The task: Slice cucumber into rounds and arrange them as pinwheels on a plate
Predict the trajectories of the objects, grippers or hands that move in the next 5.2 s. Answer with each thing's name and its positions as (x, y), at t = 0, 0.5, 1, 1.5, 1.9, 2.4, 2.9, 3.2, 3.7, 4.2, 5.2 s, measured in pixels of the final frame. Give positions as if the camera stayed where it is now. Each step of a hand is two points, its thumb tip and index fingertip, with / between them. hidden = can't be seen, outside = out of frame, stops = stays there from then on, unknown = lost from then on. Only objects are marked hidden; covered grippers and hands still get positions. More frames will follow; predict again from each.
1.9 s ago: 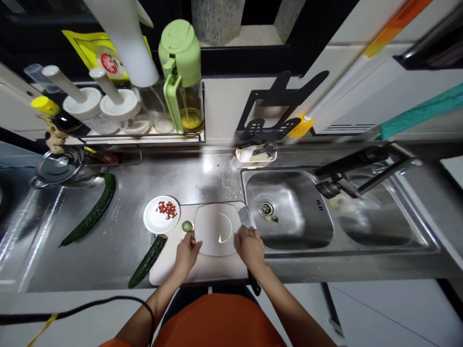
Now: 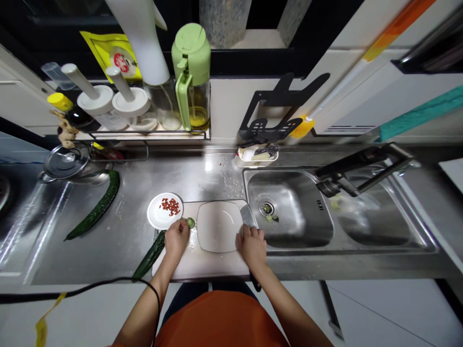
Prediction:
thin cucumber slice: hidden (191, 223) (204, 232) (207, 229) (213, 230) (217, 218) (220, 210) stops
left hand: (185, 225)/(187, 226) (191, 227)/(190, 225) (204, 233)/(202, 229) (205, 225)/(208, 230) (212, 228)/(212, 225) (215, 216)/(214, 214) (217, 206)/(219, 206) (217, 203)/(219, 204) (217, 205)/(217, 204) (217, 215)/(218, 204) (188, 225)/(188, 218)
right hand: (241, 235)/(244, 229) (224, 233)/(221, 225) (208, 232)/(206, 233) (212, 232)/(211, 232) (216, 230)/(214, 232) (221, 222)/(219, 224) (225, 214)/(223, 214) (224, 212)/(222, 213) (224, 213)/(221, 215) (224, 221)/(220, 211) (226, 231)/(222, 224)

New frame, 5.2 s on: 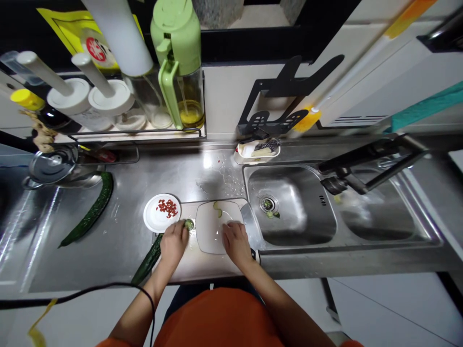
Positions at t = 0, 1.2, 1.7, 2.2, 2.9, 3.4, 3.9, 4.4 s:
thin cucumber slice: hidden (189, 225) (207, 235) (211, 233) (213, 227) (217, 210) stops
left hand: (186, 228)/(185, 220) (189, 229)/(188, 229) (207, 232)/(207, 231) unknown
right hand: (226, 233)/(222, 225) (223, 238)/(217, 234) (210, 233)/(209, 235) (212, 234)/(212, 233) (219, 229)/(218, 232) (225, 209)/(222, 211) (223, 205)/(221, 206) (222, 205)/(221, 207)

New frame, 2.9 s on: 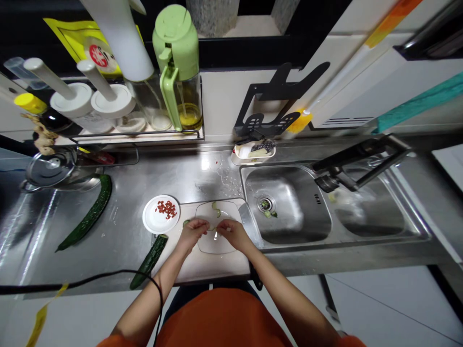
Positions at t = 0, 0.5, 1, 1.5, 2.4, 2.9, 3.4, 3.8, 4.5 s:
thin cucumber slice: (213, 227) (216, 210) stops
left hand: (210, 225)/(209, 225) (210, 214)/(208, 211) (211, 212)/(210, 210) (212, 212)/(211, 210) (212, 213)/(212, 212) (187, 225)/(187, 222) (185, 230)/(183, 223) stops
right hand: (219, 228)/(217, 231) (223, 209)/(221, 211) (222, 205)/(220, 206) (221, 205)/(220, 207) (222, 207)/(219, 207) (227, 225)/(224, 227) (222, 240)/(220, 244) stops

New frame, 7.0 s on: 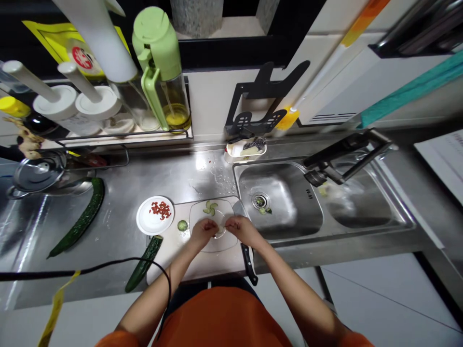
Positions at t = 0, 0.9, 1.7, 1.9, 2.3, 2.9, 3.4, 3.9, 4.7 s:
thin cucumber slice: (221, 227) (227, 221) stops
thin cucumber slice: hidden hidden hidden hidden hidden hidden hidden (182, 226) (215, 236)
left hand: (218, 229)/(216, 227) (222, 225)/(224, 224) (222, 225)/(223, 225) (222, 225)/(223, 225) (218, 225)/(220, 224) (181, 229)/(178, 222) (180, 229)/(178, 223) (182, 229)/(182, 229) (212, 229)/(214, 235)
right hand: (228, 227)/(226, 229) (232, 217)/(232, 217) (235, 232)/(232, 221) (236, 232)/(232, 220) (234, 231)/(231, 220) (224, 234)/(220, 224) (222, 238)/(218, 230) (218, 239)/(214, 235) (222, 236)/(220, 239)

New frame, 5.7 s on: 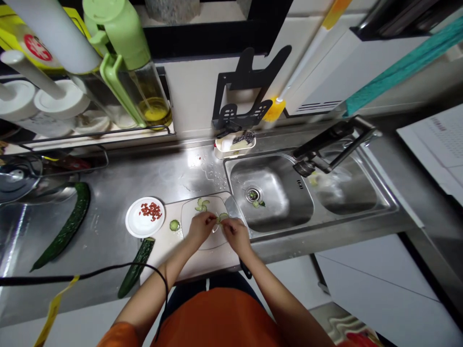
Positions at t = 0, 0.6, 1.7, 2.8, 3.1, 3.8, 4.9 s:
thin cucumber slice: hidden hidden hidden hidden hidden (173, 226) (189, 235)
left hand: (215, 220)/(217, 219) (216, 215)/(218, 215) (216, 213)/(216, 212) (129, 287)/(126, 293) (168, 294)/(164, 311) (174, 229)/(170, 223) (188, 232)/(188, 231)
right hand: (227, 225)/(221, 224) (225, 221)/(221, 222) (224, 221)/(223, 222) (224, 224)/(221, 226) (218, 226)/(216, 229) (216, 236)/(213, 237) (208, 236)/(203, 232)

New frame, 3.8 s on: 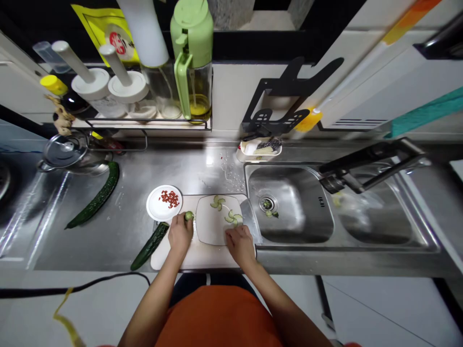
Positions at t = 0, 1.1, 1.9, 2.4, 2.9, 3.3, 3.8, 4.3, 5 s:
thin cucumber slice: (189, 216) (204, 227) (220, 231) (220, 232) (219, 233) (219, 233) (219, 231) stops
left hand: (190, 219)/(186, 213) (204, 224)/(203, 223) (220, 221)/(223, 231) (219, 227)/(218, 223) (217, 229)/(218, 229) (216, 228)/(217, 229) (216, 227)/(218, 225) (217, 227)/(217, 228) (189, 220)/(189, 214)
right hand: (229, 234)/(226, 235) (222, 232)/(217, 228) (226, 234)/(222, 234) (228, 236)/(224, 236) (225, 240)/(221, 240) stops

